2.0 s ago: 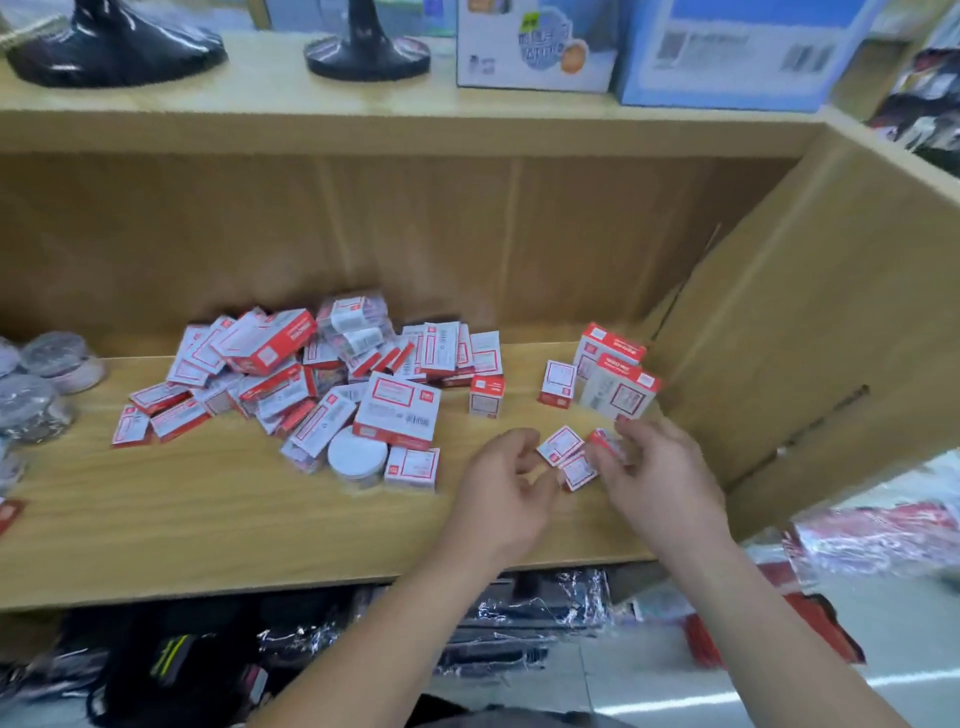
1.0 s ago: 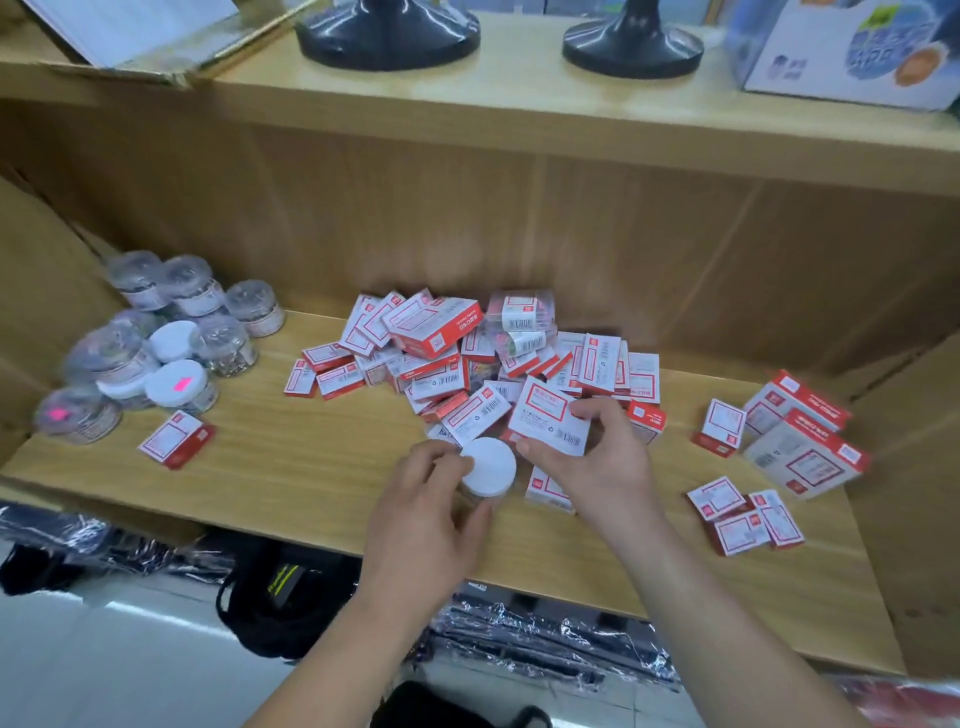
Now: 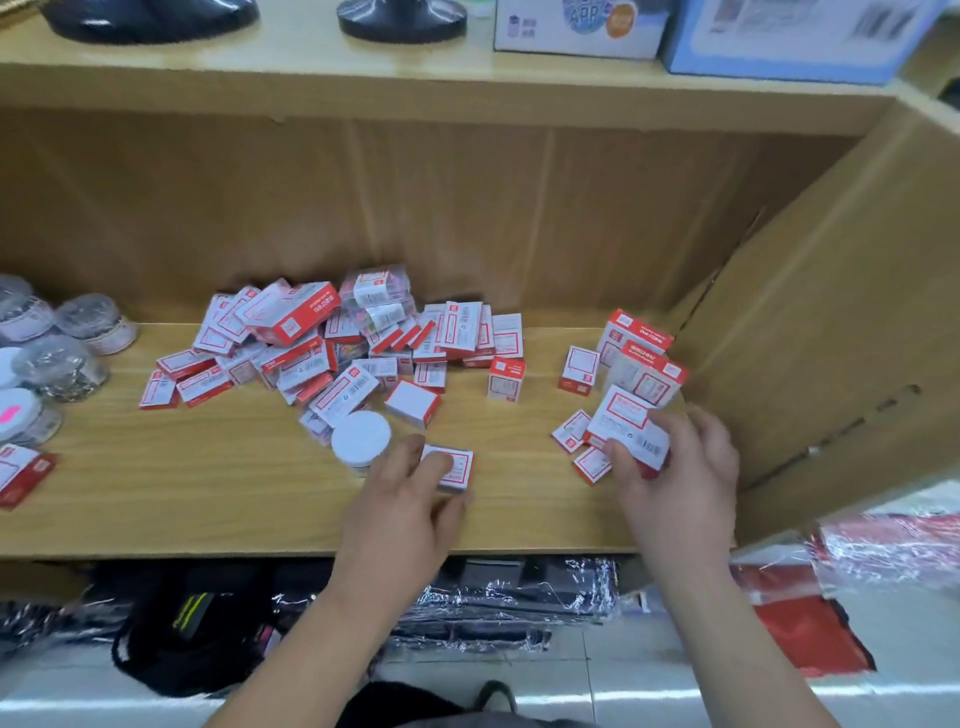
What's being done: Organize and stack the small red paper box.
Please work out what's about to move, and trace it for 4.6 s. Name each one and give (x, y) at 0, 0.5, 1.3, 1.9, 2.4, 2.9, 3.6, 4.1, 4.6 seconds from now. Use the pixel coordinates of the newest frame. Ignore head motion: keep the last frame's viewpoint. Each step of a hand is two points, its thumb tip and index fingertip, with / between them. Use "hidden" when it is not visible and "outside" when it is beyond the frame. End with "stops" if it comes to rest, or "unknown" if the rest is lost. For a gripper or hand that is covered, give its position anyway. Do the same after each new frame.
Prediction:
round jar with white lid: (362, 440) (370, 445) (111, 394) (80, 408) stops
small red-white paper box: (449, 467) (315, 497) (73, 478) (37, 466) stops
large red-white paper box: (293, 312) (293, 312) (293, 312) (293, 312) (294, 313) (272, 313) (368, 362) (614, 402) (629, 407)
bunch of flat red-white boxes: (234, 317) (234, 317) (234, 317) (234, 317) (234, 317) (238, 314) (297, 381) (518, 418) (539, 412)
left hand: (461, 503)/(447, 474) (309, 526)/(298, 487) (43, 518)/(41, 487) (132, 437)/(140, 396) (276, 311)/(261, 321) (229, 327)/(210, 292) (281, 390)/(293, 346) (527, 427)/(520, 394) (535, 408)/(519, 383)
right hand: (610, 451)/(644, 424) (359, 458)/(365, 419) (49, 422)/(53, 382) (184, 411)/(174, 390) (282, 316)/(309, 299) (249, 310)/(283, 272) (366, 344)/(355, 321) (641, 391)/(640, 377) (625, 390)/(629, 380)

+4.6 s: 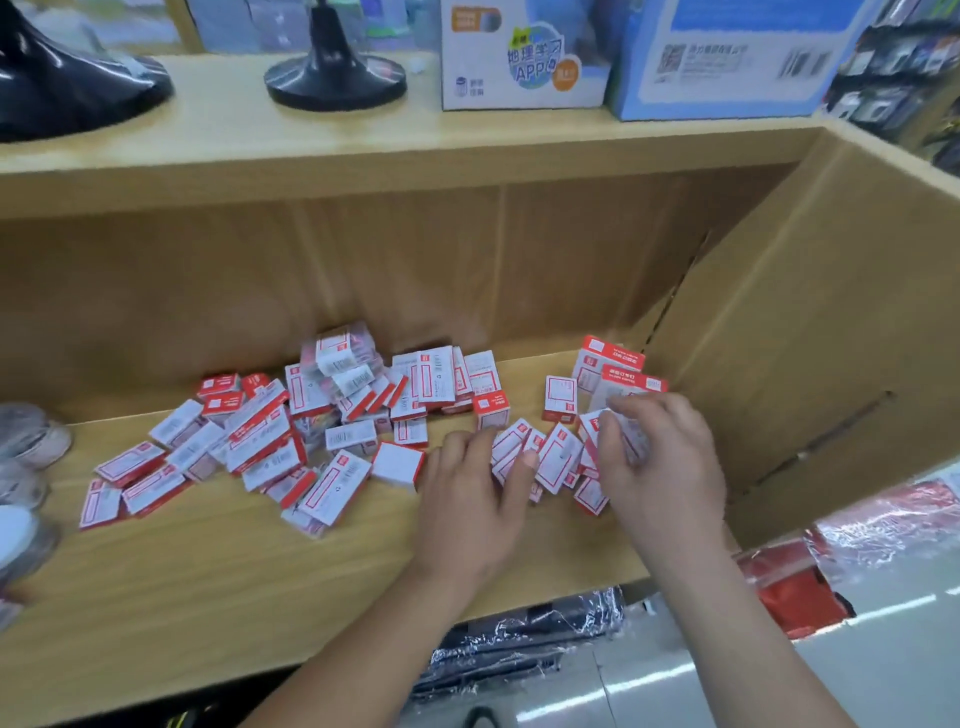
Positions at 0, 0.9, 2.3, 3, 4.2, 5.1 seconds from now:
small box with red end: (490, 410) (490, 410) (405, 492) (409, 491) (38, 590) (28, 600)
small red box with white face: (398, 464) (395, 464) (383, 464) (395, 466) (48, 558) (61, 557)
flat red-white staple box: (334, 486) (326, 490) (357, 561) stops
clear plastic clip case: hidden hidden (311, 501) (326, 496) outside outside
left hand: (526, 455)/(502, 427) (288, 535)/(272, 488) (364, 596)/(350, 556) (331, 527)/(305, 501) outside (203, 586)/(201, 535)
right hand: (612, 423)/(613, 411) (383, 489)/(383, 461) (381, 512)/(382, 456) (381, 519)/(386, 470) outside/(19, 555) (271, 604)/(315, 519)

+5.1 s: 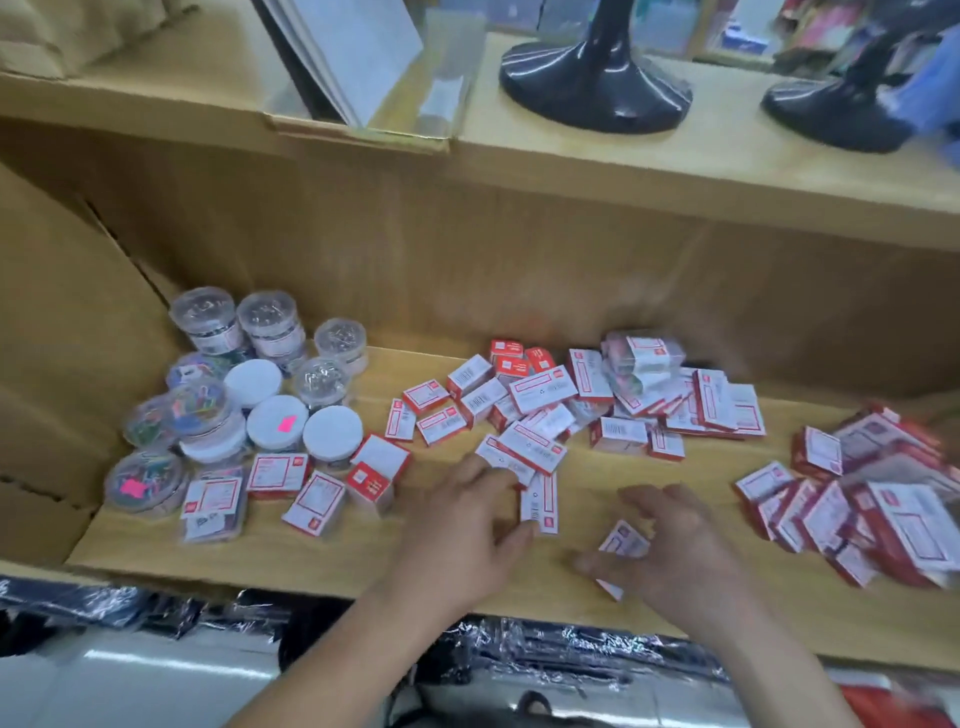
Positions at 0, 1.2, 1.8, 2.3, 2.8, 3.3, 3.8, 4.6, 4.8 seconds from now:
flat red-white staple box: (621, 552) (537, 526) (577, 521) (711, 548) (763, 567) stops
flat red-white staple box: (540, 503) (466, 538) (501, 548) (660, 563) (698, 554) stops
flat red-white staple box: (506, 459) (460, 496) (492, 506) (647, 519) (691, 518) stops
flat red-white staple box: (533, 446) (533, 446) (537, 486) (676, 505) (721, 510) stops
pair of clear clip cases: (643, 363) (643, 363) (643, 363) (643, 363) (643, 363) (649, 368) (581, 401) (304, 360) (282, 354)
left hand: (535, 531)/(527, 484) (459, 568)/(445, 495) (500, 570)/(497, 511) (651, 579)/(661, 519) (633, 438)/(632, 395) (657, 398)/(651, 349) (583, 434)/(584, 371) (209, 441)/(191, 399) (214, 452)/(200, 398)
right hand: (578, 566)/(607, 501) (517, 563)/(525, 489) (538, 543)/(538, 488) (700, 578)/(689, 543) (716, 442)/(726, 406) (700, 401)/(713, 378) (617, 369)/(607, 359) (294, 343)/(314, 327) (264, 337)/(312, 332)

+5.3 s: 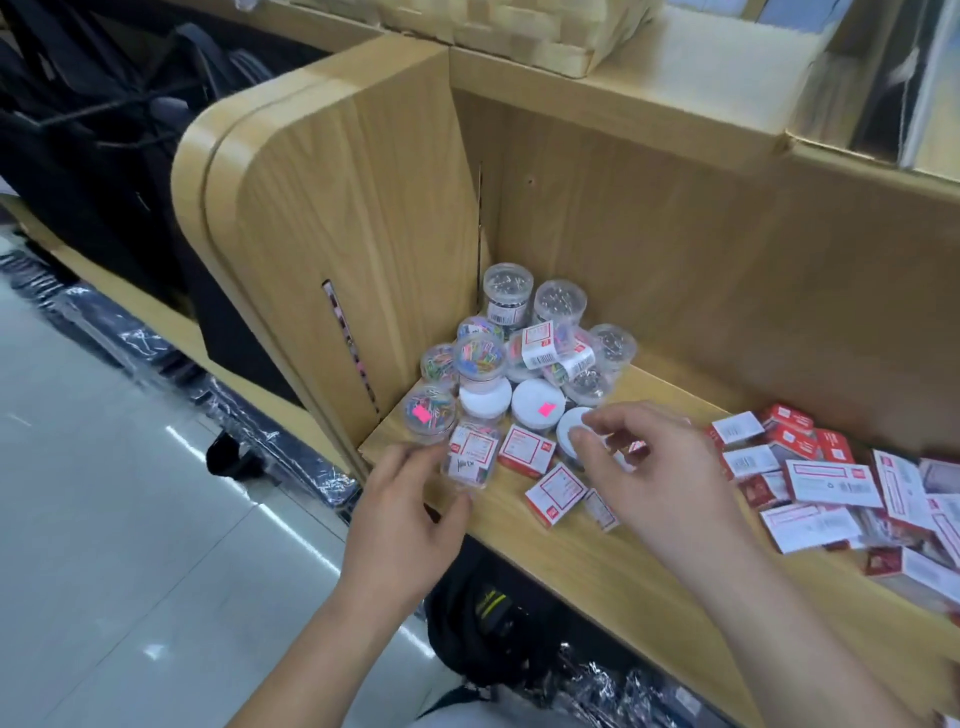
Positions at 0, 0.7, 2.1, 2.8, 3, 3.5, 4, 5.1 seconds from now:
small box with red end: (600, 510) (595, 531) hidden hidden hidden hidden hidden (576, 520)
small red box with white face: (625, 481) (625, 481) (689, 518) (638, 542) stops
bunch of small staple boxes: (673, 451) (673, 451) (673, 451) (673, 451) (688, 461) (693, 459) (687, 466) (762, 587)
flat red-white staple box: (833, 483) (833, 483) (833, 483) (833, 483) (830, 483) (824, 483) (834, 510) (836, 578)
left hand: (465, 495)/(453, 449) (466, 516)/(460, 471) (706, 528)/(696, 527) (664, 486)/(653, 466) (697, 492)/(697, 432) (712, 483)/(703, 456) (698, 466)/(675, 462) (773, 627)/(787, 553)
right hand: (576, 439)/(581, 432) (607, 531)/(611, 529) (698, 567)/(705, 501) (711, 497)/(715, 506) (790, 492)/(788, 491) (822, 517)/(826, 463) (803, 526)/(831, 488) (793, 588)/(847, 576)

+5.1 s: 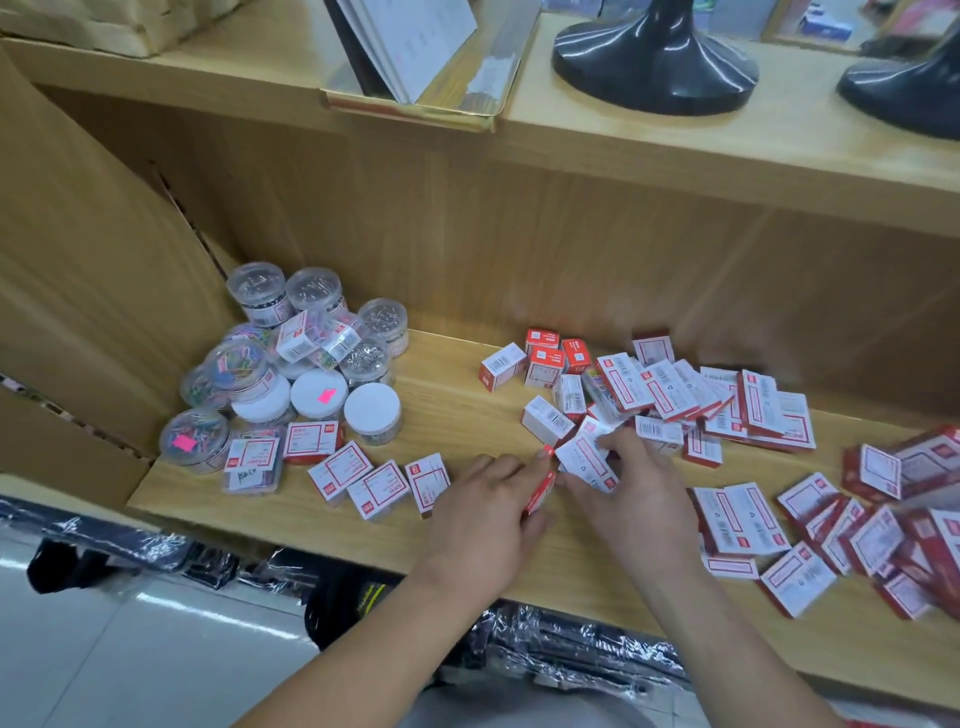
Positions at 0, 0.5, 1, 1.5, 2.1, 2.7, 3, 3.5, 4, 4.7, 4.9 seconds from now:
bunch of small staple boxes: (540, 486) (551, 501) (554, 503) (611, 507) (868, 503) (864, 514) hidden hidden hidden hidden hidden
flat red-white staple box: (588, 458) (592, 448) (591, 440) (694, 486) outside hidden hidden hidden hidden hidden hidden
small box with barcode: (502, 365) (502, 365) (502, 365) (502, 365) (502, 365) (502, 365) (502, 365) (513, 360) (511, 414) (437, 364) (437, 364)
small box with barcode: (547, 420) (547, 420) (547, 420) (547, 420) (547, 420) (547, 420) (547, 420) (533, 410) (523, 445) (451, 396) (416, 391)
small box with barcode: (570, 396) (570, 396) (570, 396) (570, 396) (570, 396) (570, 396) (570, 396) (570, 399) (570, 434) (513, 416) (470, 406)
left hand: (550, 516)/(549, 451) (526, 514)/(557, 473) (525, 519)/(546, 489) (570, 527)/(604, 494) (868, 521)/(873, 485) (854, 543)/(843, 514) (713, 512)/(716, 490) (549, 437)/(543, 370) (530, 454)/(511, 421) (421, 424)/(425, 391) (389, 440)/(377, 416)
right hand: (563, 478)/(597, 453) (602, 488)/(627, 474) (570, 450)/(602, 437) (672, 502)/(686, 456) (958, 543)/(958, 483) (903, 507)/(910, 493) (777, 472)/(765, 472) (558, 424)/(561, 395) (560, 463)/(559, 454) (512, 441)/(506, 405) (464, 431)/(462, 397)

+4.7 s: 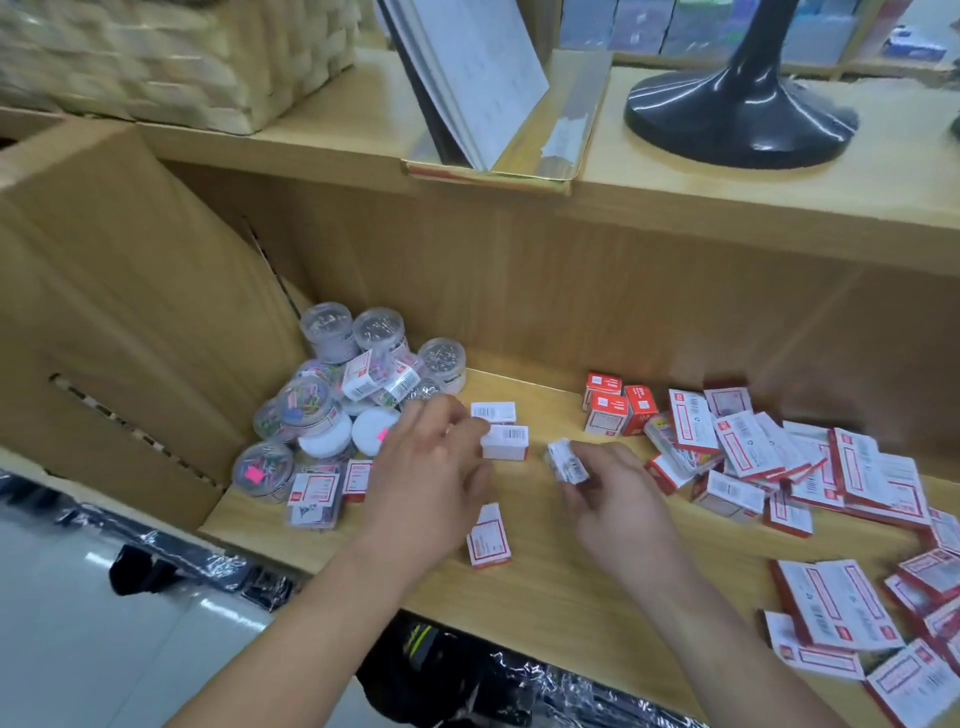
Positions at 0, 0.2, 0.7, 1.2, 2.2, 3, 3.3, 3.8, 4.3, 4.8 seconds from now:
small box with barcode: (504, 441) (467, 434) stops
small box with barcode: (567, 462) (523, 450) hidden hidden (501, 433) stops
pair of small red boxes: (605, 404) (605, 404) (605, 404) (589, 421) hidden (485, 478) stops
small red box: (639, 407) (639, 407) (639, 407) (630, 403) (526, 478) stops
clear case of colored clips: (670, 440) (670, 440) (670, 440) (670, 440) (670, 440) (682, 447) (673, 486) (564, 523) (420, 443) (407, 442)
small flat red-white box: (691, 420) (691, 420) (691, 420) (691, 420) (691, 420) (707, 444) (713, 453) (606, 467) (560, 507) (557, 490)
left hand: (473, 469)/(478, 435) (440, 484)/(430, 458) (524, 449)/(518, 423) (589, 441)/(576, 402) (513, 519)/(515, 455) (692, 483)/(695, 422) (693, 532)/(699, 461) (571, 561)/(576, 455) (436, 467)/(424, 451) (645, 547)/(645, 501)
right hand: (566, 490)/(560, 451) (515, 477)/(514, 441) (579, 442)/(582, 425) (637, 421)/(634, 405) (545, 498)/(545, 461) (769, 513)/(768, 501) (722, 479)/(717, 478) (629, 466)/(626, 437) (569, 496)/(566, 489) (721, 513)/(711, 502)

